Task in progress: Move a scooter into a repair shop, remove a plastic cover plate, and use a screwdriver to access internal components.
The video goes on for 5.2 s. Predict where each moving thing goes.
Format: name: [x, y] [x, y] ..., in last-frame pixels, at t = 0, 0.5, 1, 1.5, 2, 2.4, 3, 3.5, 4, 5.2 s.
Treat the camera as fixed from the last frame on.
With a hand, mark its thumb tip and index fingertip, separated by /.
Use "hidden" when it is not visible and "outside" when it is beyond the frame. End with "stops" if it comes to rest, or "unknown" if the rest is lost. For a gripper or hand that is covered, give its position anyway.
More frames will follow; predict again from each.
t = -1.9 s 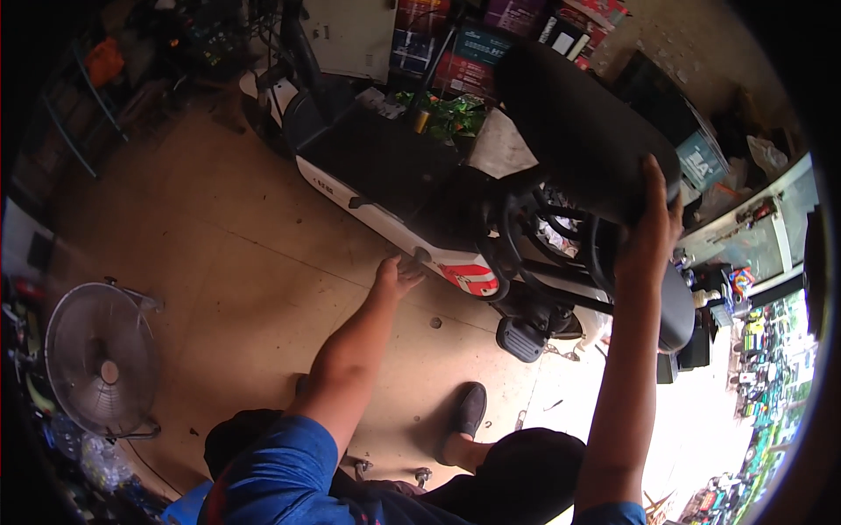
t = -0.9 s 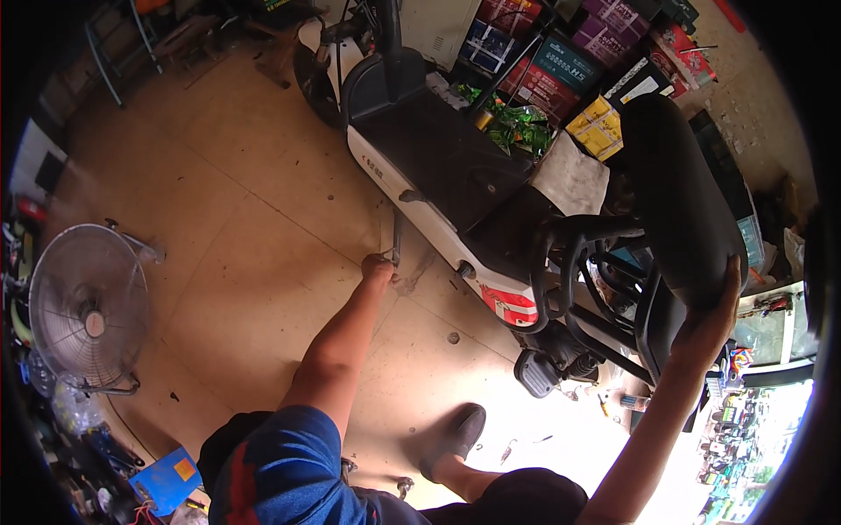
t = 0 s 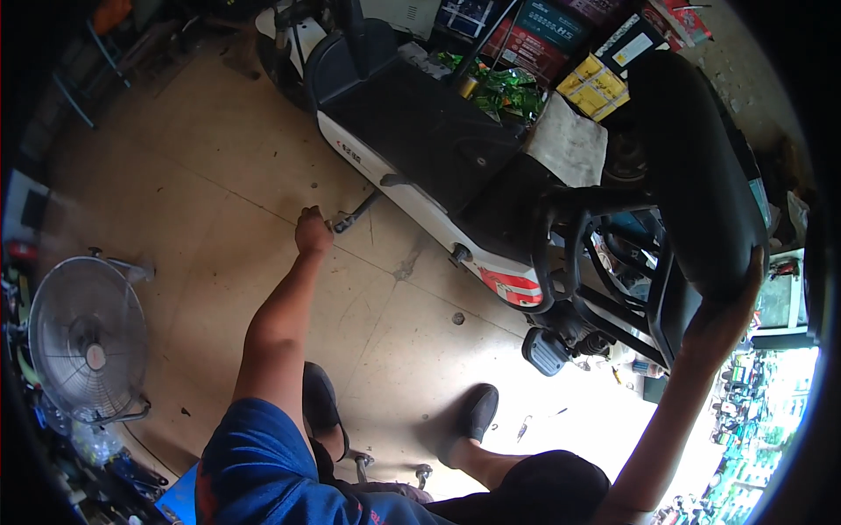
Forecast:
left hand: [325, 225]/[317, 213] [354, 196]/[344, 184] [380, 237]/[365, 200] [327, 241]/[308, 209] [325, 245]/[311, 212] [324, 244]/[310, 212] [319, 243]/[311, 217] [333, 257]/[319, 241] [334, 255]/[326, 233] [342, 269]/[332, 231]
right hand: [722, 274]/[755, 246] [744, 265]/[743, 252] [728, 270]/[733, 256] [725, 300]/[732, 263] [745, 294]/[723, 265] [729, 303]/[721, 288] [724, 291]/[724, 279] [733, 296]/[722, 272] [746, 300]/[731, 260] [728, 296]/[722, 285]

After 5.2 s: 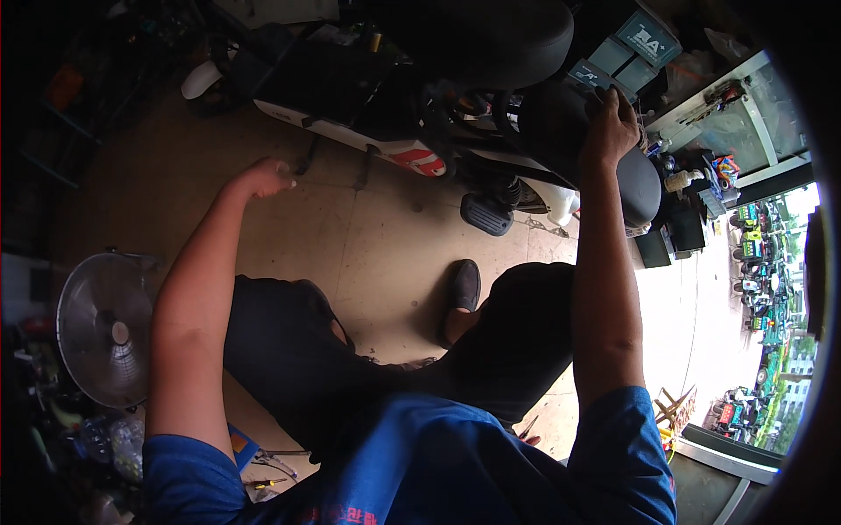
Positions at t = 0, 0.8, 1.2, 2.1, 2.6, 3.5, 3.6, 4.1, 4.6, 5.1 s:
right hand: [612, 90]/[606, 87] [599, 93]/[596, 90] [598, 91]/[596, 87] [615, 89]/[616, 82] [613, 93]/[614, 85] [605, 92]/[605, 84] [606, 89]/[607, 82] [600, 90]/[601, 82] [596, 92]/[601, 86] [592, 97]/[591, 89]

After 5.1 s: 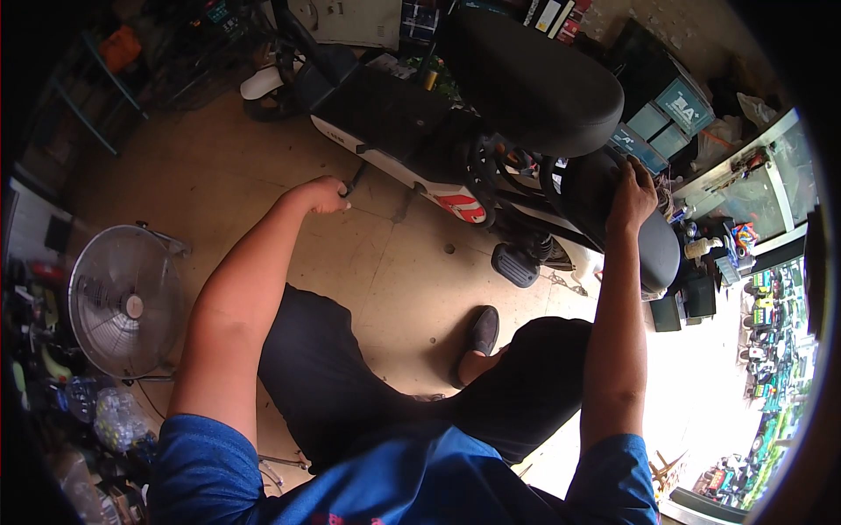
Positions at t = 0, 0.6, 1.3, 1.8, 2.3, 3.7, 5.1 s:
left hand: [348, 211]/[342, 194] [351, 209]/[345, 191] [350, 209]/[344, 192] [354, 209]/[347, 191] [385, 207]/[381, 186] [362, 207]/[365, 202] [373, 206]/[373, 199]
right hand: [628, 164]/[628, 157] [626, 164]/[626, 156] [625, 164]/[625, 158] [632, 161]/[631, 155] [449, 213]/[447, 205] [415, 123]/[411, 125] [409, 135]/[414, 125]

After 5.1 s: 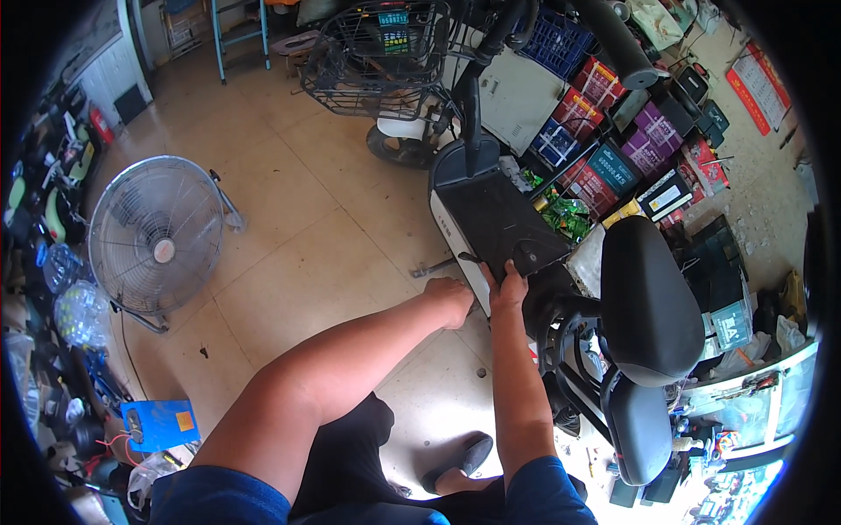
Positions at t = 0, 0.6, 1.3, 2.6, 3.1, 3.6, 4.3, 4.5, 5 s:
dark plastic cover plate: [499, 223] [506, 236] [513, 283] [516, 337] [502, 346] [494, 355] [491, 357] [492, 356] [497, 365]
left hand: [451, 316]/[452, 307] [404, 199]/[404, 207] [460, 308]/[458, 281] [503, 363]/[477, 383] [486, 315]/[484, 327] [480, 314]/[467, 328] [480, 327]/[480, 328] [488, 339]/[491, 332] [506, 339]/[505, 331]
right hand: [509, 262]/[516, 253] [542, 292]/[534, 283] [541, 326]/[515, 327] [542, 331]/[536, 336] [542, 338]/[530, 350] [543, 339]/[535, 342] [531, 343]/[519, 351] [532, 342]/[521, 346] [514, 345]/[497, 354]

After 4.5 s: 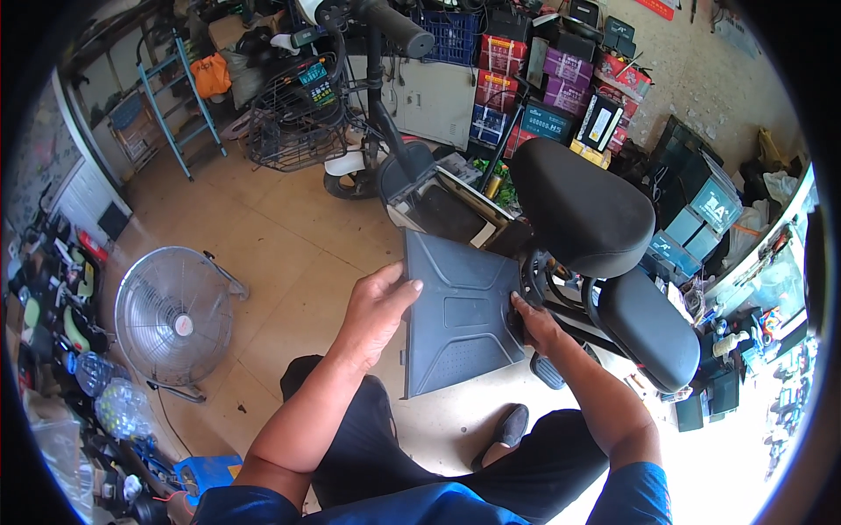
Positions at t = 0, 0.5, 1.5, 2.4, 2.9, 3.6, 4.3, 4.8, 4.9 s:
dark plastic cover plate: [461, 311] [469, 317] [487, 306] [423, 241] [413, 226] [392, 233] [428, 271] [445, 295] [444, 292]
left hand: [424, 282]/[429, 279] [430, 273]/[439, 273] [412, 266]/[426, 269] [271, 265]/[369, 218] [227, 280]/[311, 204] [312, 229]/[330, 214] [342, 248]/[368, 248] [379, 258]/[420, 280] [377, 255]/[426, 278]
right hand: [513, 296]/[510, 306] [499, 306]/[492, 323] [486, 329]/[478, 341] [501, 279]/[480, 289] [504, 271]/[480, 276] [483, 285]/[467, 273] [483, 296]/[458, 295] [464, 309]/[453, 310] [464, 309]/[453, 312]

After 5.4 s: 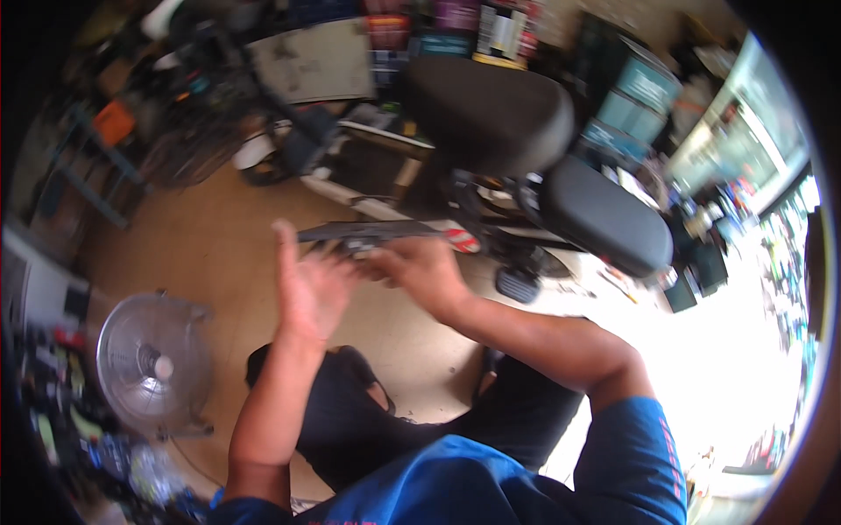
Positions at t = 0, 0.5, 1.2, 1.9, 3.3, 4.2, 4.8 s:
dark plastic cover plate: [374, 234] [383, 252] [400, 219] [390, 231] [362, 276] [298, 202] [362, 189]
yellow and black screwdriver: hidden hidden outside outside hidden [248, 279] hidden
left hand: [278, 227]/[346, 231] [330, 251]/[356, 257] [427, 234]/[413, 228] [350, 516]/[349, 521] outside [234, 347]/[232, 328] [339, 208]/[362, 209]
right hand: [375, 255]/[371, 264] [362, 279]/[367, 279] [442, 201]/[416, 212] [441, 216]/[428, 220] [398, 262]/[405, 265] [397, 192]/[372, 199] [392, 196]/[386, 208]

